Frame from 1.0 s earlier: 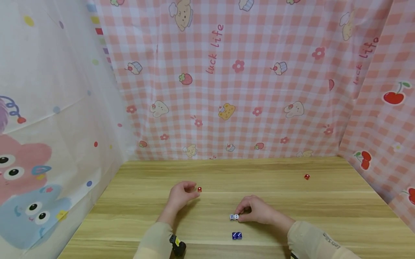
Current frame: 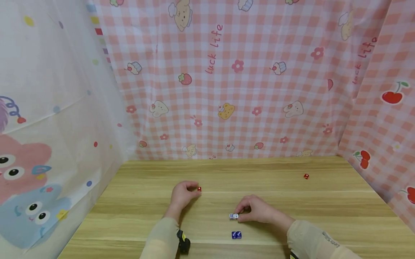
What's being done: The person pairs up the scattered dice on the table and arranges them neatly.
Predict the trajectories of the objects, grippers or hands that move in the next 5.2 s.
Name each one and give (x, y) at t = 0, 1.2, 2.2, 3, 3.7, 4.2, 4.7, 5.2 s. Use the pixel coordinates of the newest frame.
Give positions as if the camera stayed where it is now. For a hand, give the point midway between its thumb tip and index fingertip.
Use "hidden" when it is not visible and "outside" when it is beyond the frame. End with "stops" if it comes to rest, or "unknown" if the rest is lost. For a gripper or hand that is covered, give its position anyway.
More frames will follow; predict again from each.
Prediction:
red die: (199, 189) (202, 190) (212, 193) (221, 195) (226, 197) (228, 198) stops
left hand: (199, 186) (202, 188) (212, 191) (220, 194) (225, 196) (226, 197) stops
right hand: (234, 214) (234, 213) (234, 213) (234, 213) (234, 213) (234, 213) (234, 211) (242, 211)

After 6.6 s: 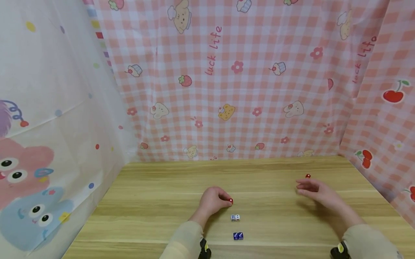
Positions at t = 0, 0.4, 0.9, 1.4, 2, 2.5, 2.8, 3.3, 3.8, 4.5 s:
red die: (308, 176) (308, 176) (308, 176) (308, 176) (308, 176) (308, 176) (307, 176) (307, 177) (305, 178) (291, 183)
right hand: (292, 183) (303, 175) (305, 173) (305, 173) (303, 173) (302, 174) (302, 175) (302, 176) (300, 177) (286, 181)

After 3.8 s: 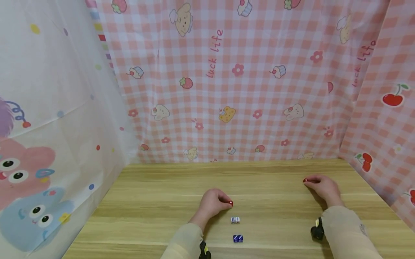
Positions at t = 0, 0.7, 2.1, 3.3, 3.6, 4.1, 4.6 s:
red die: (305, 181) (291, 185) (257, 197) (240, 203) (237, 204) stops
right hand: (300, 179) (286, 184) (253, 196) (238, 200) (235, 201) stops

